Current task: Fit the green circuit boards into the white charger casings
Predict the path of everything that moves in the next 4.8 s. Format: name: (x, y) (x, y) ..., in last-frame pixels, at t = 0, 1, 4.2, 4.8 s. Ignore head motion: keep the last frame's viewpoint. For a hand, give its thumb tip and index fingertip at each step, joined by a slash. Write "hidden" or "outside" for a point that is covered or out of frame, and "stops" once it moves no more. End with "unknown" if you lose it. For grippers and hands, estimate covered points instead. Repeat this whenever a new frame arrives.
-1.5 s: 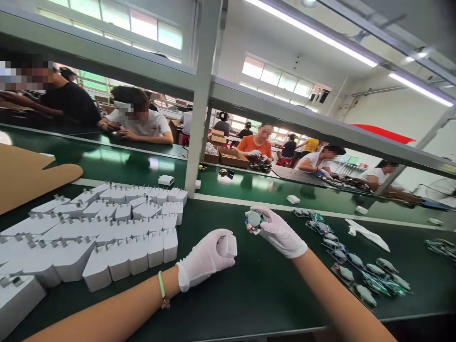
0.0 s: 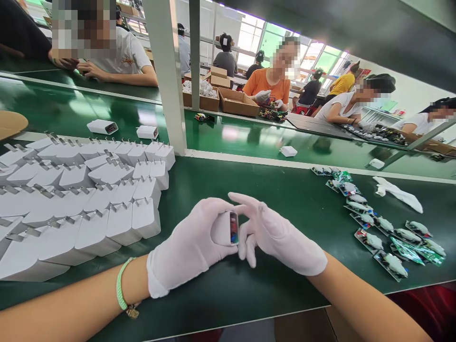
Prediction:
white charger casing: (224, 229) (230, 247) (148, 129) (148, 129)
green circuit board: (234, 228) (235, 245) hidden hidden
left hand: (235, 239)/(235, 215) (235, 255)/(243, 228) outside (239, 223)/(225, 198)
right hand: (254, 205)/(230, 197) (231, 244)/(220, 209) (239, 212)/(229, 204) (252, 197)/(245, 189)

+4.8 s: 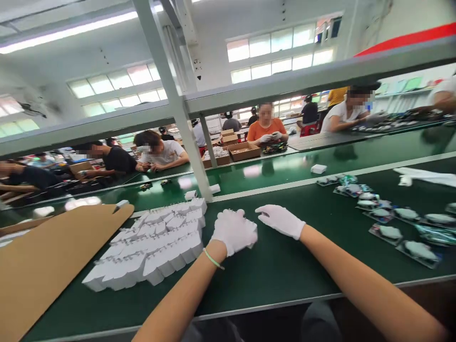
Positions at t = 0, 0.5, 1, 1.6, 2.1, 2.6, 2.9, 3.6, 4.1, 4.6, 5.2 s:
white charger casing: hidden hidden (259, 228) (232, 235) (234, 237) (229, 235) stops
green circuit board: hidden hidden hidden (260, 213) (249, 233) (245, 236) (246, 236) (249, 243) (249, 230) (245, 234) (244, 243)
left hand: (253, 236)/(241, 221) (252, 232)/(261, 207) (255, 235)/(259, 220) (244, 253)/(240, 232) (251, 257)/(245, 235) (247, 245)/(242, 232) (246, 245)/(244, 233) (250, 256)/(246, 233) (246, 255)/(242, 230) stops
right hand: (259, 216)/(255, 213) (326, 186)/(334, 182) (320, 191)/(331, 189) (259, 223)/(255, 204) (247, 246)/(247, 227) (250, 243)/(239, 227) (250, 243)/(242, 228) (250, 250)/(244, 240) (253, 240)/(247, 225) (247, 245)/(243, 228) (247, 268)/(238, 216)

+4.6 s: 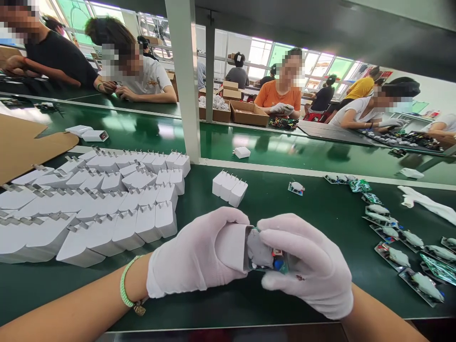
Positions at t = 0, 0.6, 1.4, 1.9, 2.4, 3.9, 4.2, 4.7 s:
white charger casing: (233, 247) (237, 252) (257, 269) (242, 230) hidden (226, 142) stops
green circuit board: (265, 253) (248, 252) (253, 260) (238, 225) hidden hidden hidden hidden
white charger casing: (237, 193) (237, 193) (237, 193) (237, 193) (237, 193) (237, 221) (240, 228) (243, 234)
green circuit board: (296, 188) (296, 188) (296, 188) (309, 176) hidden (273, 222) (278, 228) (278, 239)
left hand: (245, 271)/(245, 227) (246, 270)/(246, 229) (250, 262)/(265, 246) (232, 227)/(253, 214) unknown
right hand: (266, 276)/(262, 240) (261, 330)/(259, 215) (259, 269)/(232, 240) (288, 187)/(297, 174) (286, 183)/(291, 181) (274, 232)/(266, 207) (276, 233)/(273, 213) (274, 254)/(271, 223)

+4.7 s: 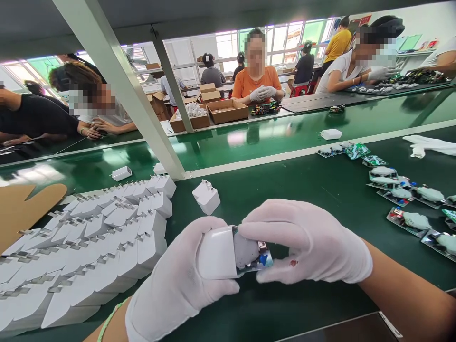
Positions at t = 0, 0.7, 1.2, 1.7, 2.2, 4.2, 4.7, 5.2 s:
white charger casing: (217, 254) (213, 266) (208, 268) (214, 275) (224, 271) (190, 158) stops
green circuit board: (251, 253) (249, 270) (255, 267) (240, 265) (242, 269) hidden hidden hidden
white charger casing: (209, 200) (209, 200) (209, 200) (209, 200) (209, 200) (213, 201) (229, 213) (248, 287)
left hand: (236, 277)/(224, 229) (237, 300)/(226, 238) (220, 291)/(222, 236) (235, 300)/(229, 239) (238, 285)/(235, 242) (198, 214)/(222, 191) (229, 225)/(228, 204) (251, 305)/(251, 268)
right hand: (252, 270)/(241, 237) (249, 277)/(236, 253) (260, 270)/(240, 257) (238, 323)/(218, 235) (236, 275)/(207, 242) (239, 213)/(233, 202) (268, 176)/(271, 172) (358, 176)/(368, 172)

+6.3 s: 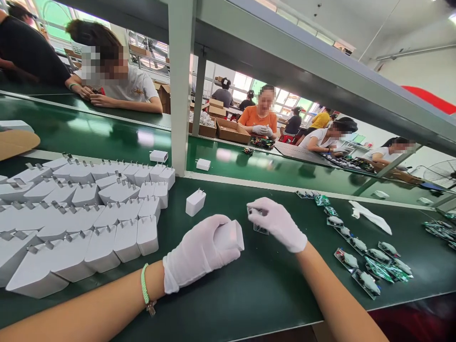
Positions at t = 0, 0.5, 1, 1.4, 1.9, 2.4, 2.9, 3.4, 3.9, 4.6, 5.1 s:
white charger casing: (230, 237) (220, 221) (223, 223) (225, 226) (224, 228) (224, 227) (224, 233) (223, 236) (234, 247) (248, 257) (232, 217)
green circuit board: (259, 220) (239, 238) (237, 246) (246, 226) (246, 229) (250, 229) (246, 233) (248, 237) (243, 250) (242, 258) (227, 217)
left hand: (234, 249)/(230, 230) (226, 232)/(219, 213) unknown
right hand: (250, 216)/(246, 211) (240, 253)/(230, 229) (241, 260)/(233, 242) (250, 226)/(248, 220) (250, 241)/(254, 220) (259, 240)/(258, 219) (248, 247)/(252, 225) (249, 257)/(255, 233) (252, 252)/(236, 206) (244, 258)/(224, 235) (268, 225)/(265, 206)

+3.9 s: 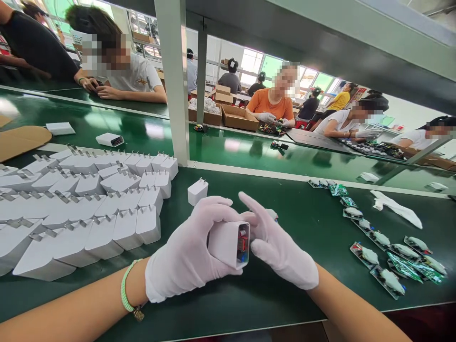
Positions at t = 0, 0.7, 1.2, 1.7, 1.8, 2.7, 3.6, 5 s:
white charger casing: (228, 243) (242, 258) (229, 209) (226, 153) (225, 153) (212, 147) stops
green circuit board: (243, 243) (240, 253) (225, 208) hidden hidden hidden hidden hidden
white charger casing: (197, 192) (197, 192) (197, 192) (197, 192) (197, 192) (225, 221) (222, 230) (242, 250)
green circuit board: (271, 215) (271, 215) (271, 215) (265, 210) (263, 209) (271, 201) (255, 235) (251, 249)
left hand: (233, 260)/(234, 224) (244, 254)/(247, 254) (228, 210)/(237, 195) (236, 160)/(235, 155) unknown
right hand: (252, 248)/(236, 197) (241, 254)/(222, 228) (274, 216)/(271, 196) (262, 222)/(262, 211) (261, 221)/(261, 209) (263, 211)/(255, 190) (247, 245)/(247, 221) (251, 254)/(236, 246)

